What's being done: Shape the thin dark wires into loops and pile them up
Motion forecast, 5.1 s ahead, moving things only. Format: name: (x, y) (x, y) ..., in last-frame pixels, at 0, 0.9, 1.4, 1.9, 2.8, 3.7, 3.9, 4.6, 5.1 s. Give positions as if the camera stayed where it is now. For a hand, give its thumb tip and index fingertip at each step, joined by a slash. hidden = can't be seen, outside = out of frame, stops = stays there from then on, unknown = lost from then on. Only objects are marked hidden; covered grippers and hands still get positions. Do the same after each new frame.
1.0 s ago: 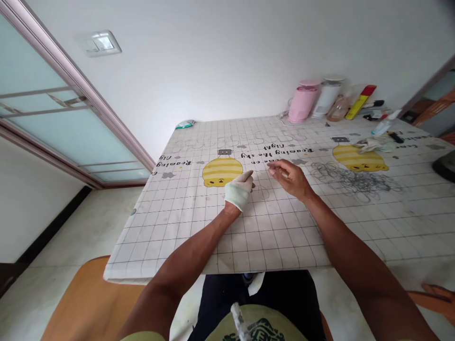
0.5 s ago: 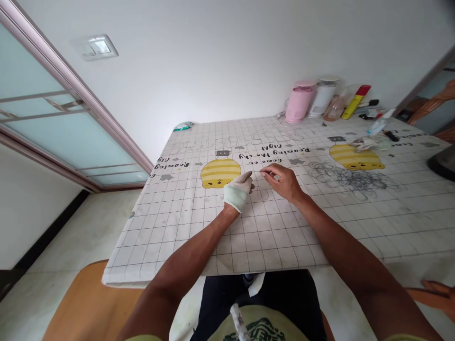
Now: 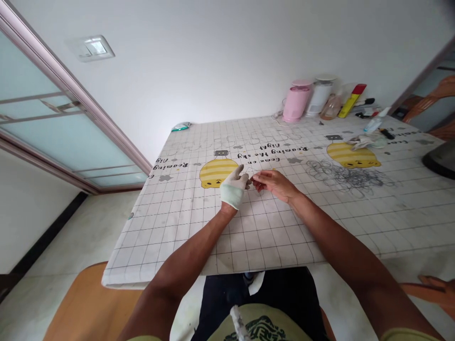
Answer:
left hand: (246, 174)/(242, 165) (263, 185)/(266, 191) (249, 177)/(252, 180) (247, 181)/(249, 186) (263, 187)/(263, 194) (248, 179)/(249, 183) (250, 178)/(249, 183) (258, 185)/(260, 185) (253, 178)/(253, 181)
right hand: (254, 177)/(253, 182) (258, 177)/(258, 179) (254, 183)/(255, 186) (253, 185)/(259, 194) (259, 177)/(257, 180) (255, 185)/(251, 189) (255, 184)/(252, 188) (263, 177)/(259, 178) (266, 175)/(260, 176)

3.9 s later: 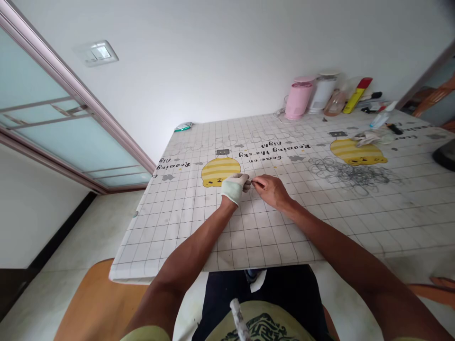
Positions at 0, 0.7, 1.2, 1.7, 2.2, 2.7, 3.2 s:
thin dark wire: (250, 180) (259, 177) (257, 174) (262, 174) (252, 178) (250, 176) (247, 178)
left hand: (250, 176)/(249, 181) (258, 183)/(260, 184) (253, 176)/(253, 179) (259, 180)/(257, 184) (249, 173)/(250, 174) (243, 170)/(245, 172) (241, 170)/(245, 169)
right hand: (255, 183)/(252, 187) (263, 175)/(259, 176) (266, 174)/(260, 175) (268, 173)/(263, 175) (258, 181)/(254, 183) (257, 176)/(255, 181) (252, 182)/(249, 183)

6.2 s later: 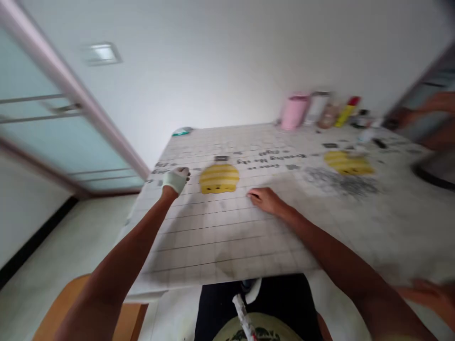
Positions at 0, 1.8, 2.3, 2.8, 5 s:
thin dark wire: hidden hidden (357, 197) (392, 181) (341, 173)
right hand: (250, 197)/(250, 203) (396, 193)/(399, 187) (357, 201)/(361, 203) (405, 182)/(405, 184) (368, 158)/(364, 164)

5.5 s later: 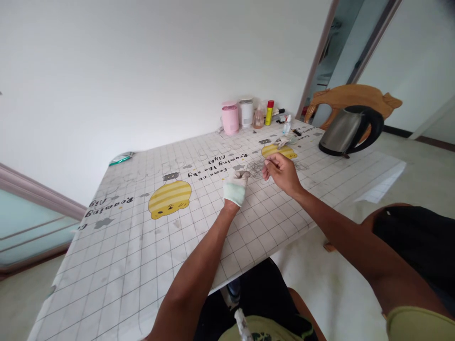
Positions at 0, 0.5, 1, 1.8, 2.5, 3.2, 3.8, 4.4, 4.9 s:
thin dark wire: (259, 166) (259, 165) (258, 164) (262, 170) (270, 167) (276, 165) (283, 162) (274, 165) (264, 168)
left hand: (248, 173)/(251, 176) (251, 177)/(251, 185) (253, 180)/(252, 184) (254, 176)/(256, 179) (255, 181)/(255, 181) (254, 178)/(256, 174) (250, 180)/(251, 178) (239, 179)/(242, 175) (254, 181)/(256, 171)
right hand: (264, 160)/(266, 164) (262, 158)/(262, 160) (262, 157)/(263, 159) (268, 166)/(268, 172) (275, 164)/(274, 170) (280, 162)/(281, 166) (287, 156)/(289, 159) (280, 162)/(278, 166) (269, 167)/(270, 170)

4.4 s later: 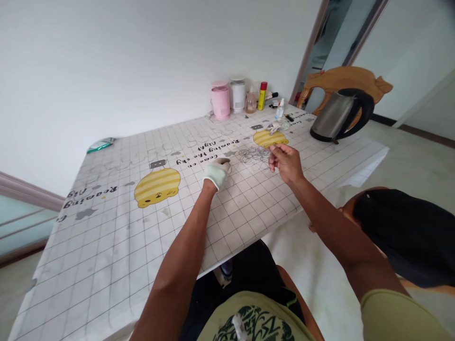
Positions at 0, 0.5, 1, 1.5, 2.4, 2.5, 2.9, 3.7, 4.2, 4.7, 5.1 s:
thin dark wire: (264, 150) (254, 152) (247, 169) (254, 147) (179, 172) (176, 174) (172, 177) (178, 176) (180, 173) (181, 177) (182, 171)
left hand: (229, 165)/(233, 160) (245, 166)/(246, 156) (243, 166)/(246, 161) (246, 160)/(247, 153) (169, 171)/(176, 171) (165, 173)/(173, 174) (168, 178)/(177, 179) (178, 187)/(186, 182) (174, 183)/(179, 176) (179, 186)/(185, 179) (175, 182)/(179, 175)
right hand: (271, 145)/(269, 151) (260, 151)/(260, 155) (250, 174)/(252, 177) (264, 140)/(264, 146) (185, 171)/(189, 175) (185, 171)/(189, 177) (172, 178)/(174, 178) (181, 177)/(184, 184) (185, 174)/(177, 167) (187, 177)/(179, 180) (188, 163)/(185, 166)

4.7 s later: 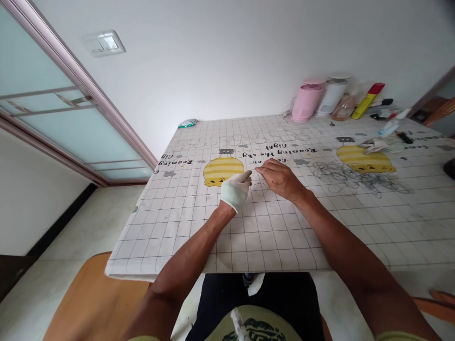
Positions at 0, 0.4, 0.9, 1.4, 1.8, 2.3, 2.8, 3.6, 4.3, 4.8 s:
thin dark wire: (254, 170) (255, 165) (250, 179) (245, 174) (257, 174) (255, 177) (247, 180) (255, 174) (250, 173) (246, 177)
left hand: (248, 178)/(253, 174) (247, 174)/(250, 168) (245, 173)/(247, 166) (236, 166)/(240, 165) (254, 176)/(260, 180) (255, 183)/(257, 192) (245, 174)/(247, 181) (253, 175)/(255, 183) (242, 173)/(244, 179) (238, 167)/(242, 172)
right hand: (261, 173)/(252, 173) (272, 160)/(264, 162) (255, 182)/(253, 185) (251, 178)/(248, 181) (258, 171)/(255, 174) (256, 176)/(251, 176) (252, 184)/(250, 188) (258, 176)/(255, 178) (258, 177)/(254, 180) (255, 184)/(250, 185)

